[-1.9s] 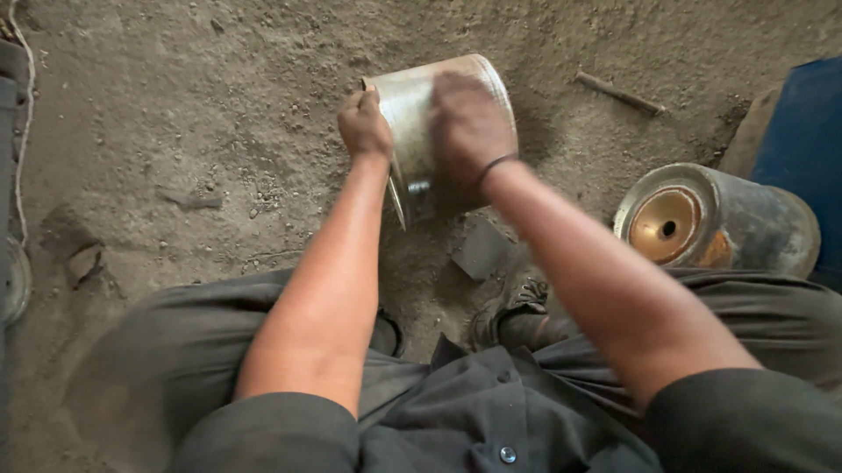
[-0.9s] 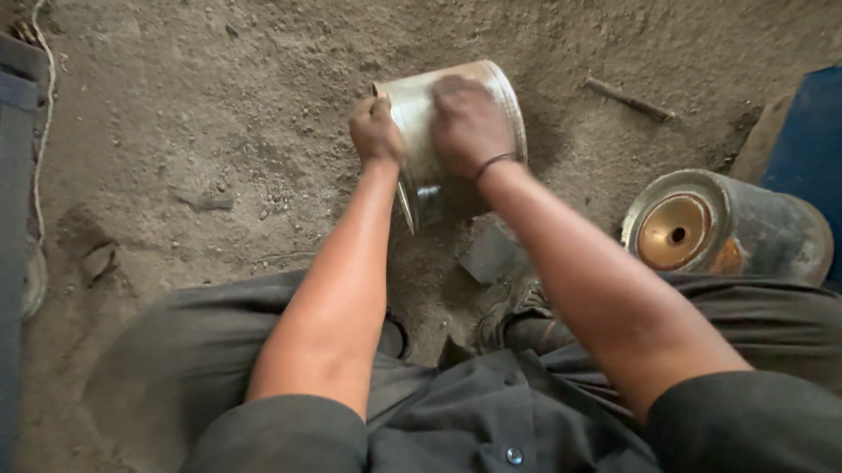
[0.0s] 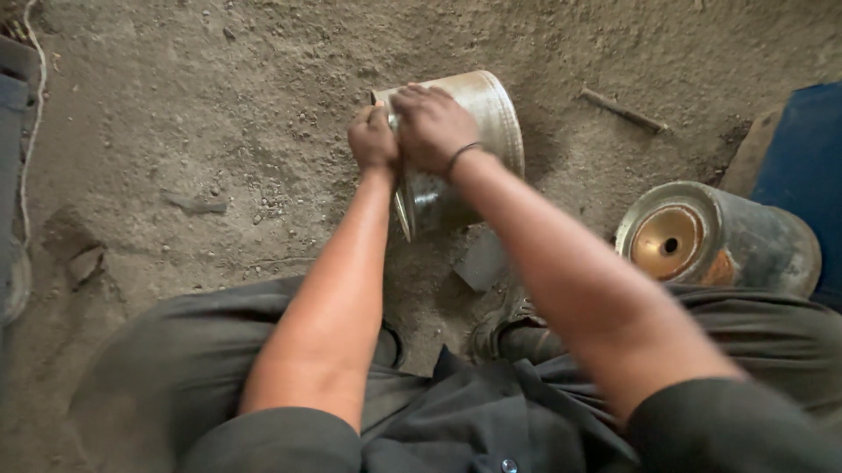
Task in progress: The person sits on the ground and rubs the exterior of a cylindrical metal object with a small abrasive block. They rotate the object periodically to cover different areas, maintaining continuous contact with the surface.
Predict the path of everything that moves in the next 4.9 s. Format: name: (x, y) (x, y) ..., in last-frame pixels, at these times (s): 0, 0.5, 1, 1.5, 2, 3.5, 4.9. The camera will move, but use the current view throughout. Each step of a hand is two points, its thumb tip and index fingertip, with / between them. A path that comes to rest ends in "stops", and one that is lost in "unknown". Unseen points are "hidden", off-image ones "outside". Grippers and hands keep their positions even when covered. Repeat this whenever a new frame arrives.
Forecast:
left hand: (379, 86)/(393, 102) (377, 89)/(389, 113) (375, 91)/(389, 111) (377, 96)/(387, 123) (386, 109)/(392, 135) (378, 111)/(406, 123) (393, 106)/(450, 114)
right hand: (402, 113)/(390, 88) (404, 104)/(397, 88) (420, 110)/(407, 88) (437, 118)/(431, 100) (455, 99)/(451, 105) (422, 189)/(415, 149) (447, 144)/(450, 140)

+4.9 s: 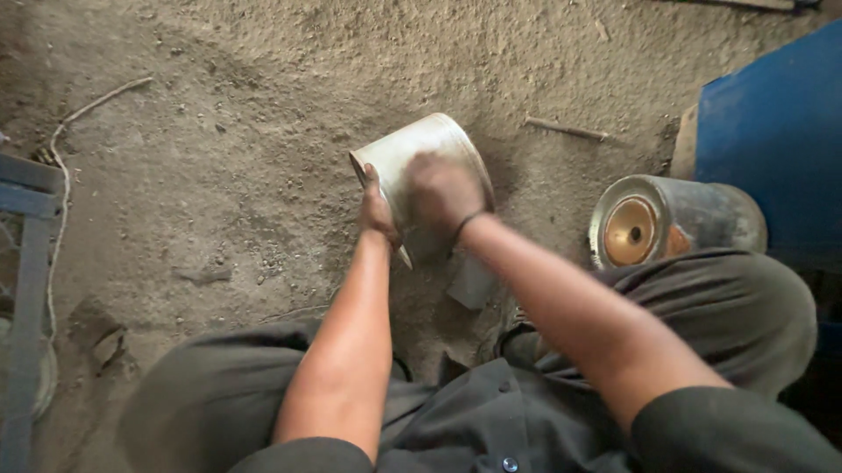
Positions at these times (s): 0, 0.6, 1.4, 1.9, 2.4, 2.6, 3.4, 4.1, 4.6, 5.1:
small dark abrasive block: hidden (434, 163) (441, 140) hidden hidden hidden hidden hidden hidden hidden
left hand: (366, 159)/(417, 157) (361, 142)/(392, 150) (370, 149)/(395, 164) (367, 148)/(396, 180) (361, 146)/(388, 167) (365, 145)/(385, 166) (359, 144)/(377, 156) (365, 149)/(372, 165) stops
right hand: (417, 181)/(420, 178) (427, 162)/(424, 153) (411, 167)/(409, 158) (404, 163)/(402, 137) (398, 160)/(397, 139) (448, 121)/(452, 96) (394, 165)/(390, 138) (449, 121)/(449, 90) (449, 130)/(449, 102) (454, 118)/(457, 90)

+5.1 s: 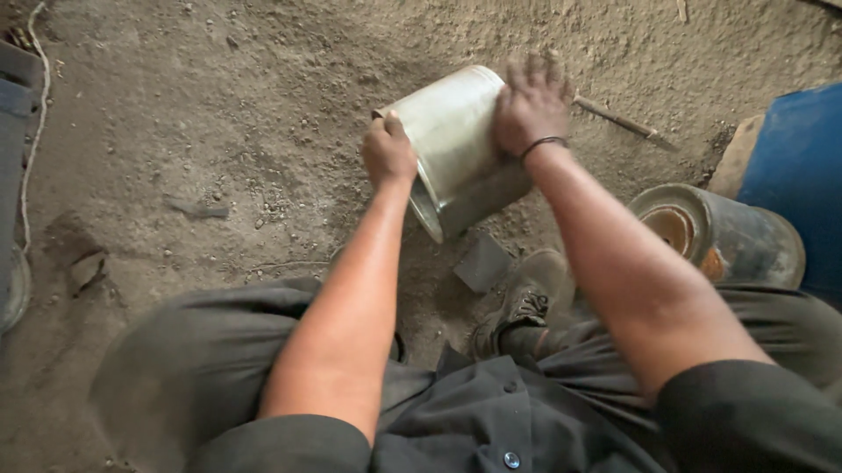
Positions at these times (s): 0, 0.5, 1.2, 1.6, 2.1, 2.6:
right hand: (499, 83)/(508, 50) (500, 70)/(513, 36) (445, 125)/(449, 110) (496, 77)/(510, 35) (486, 72)/(507, 32) (489, 84)/(507, 60)

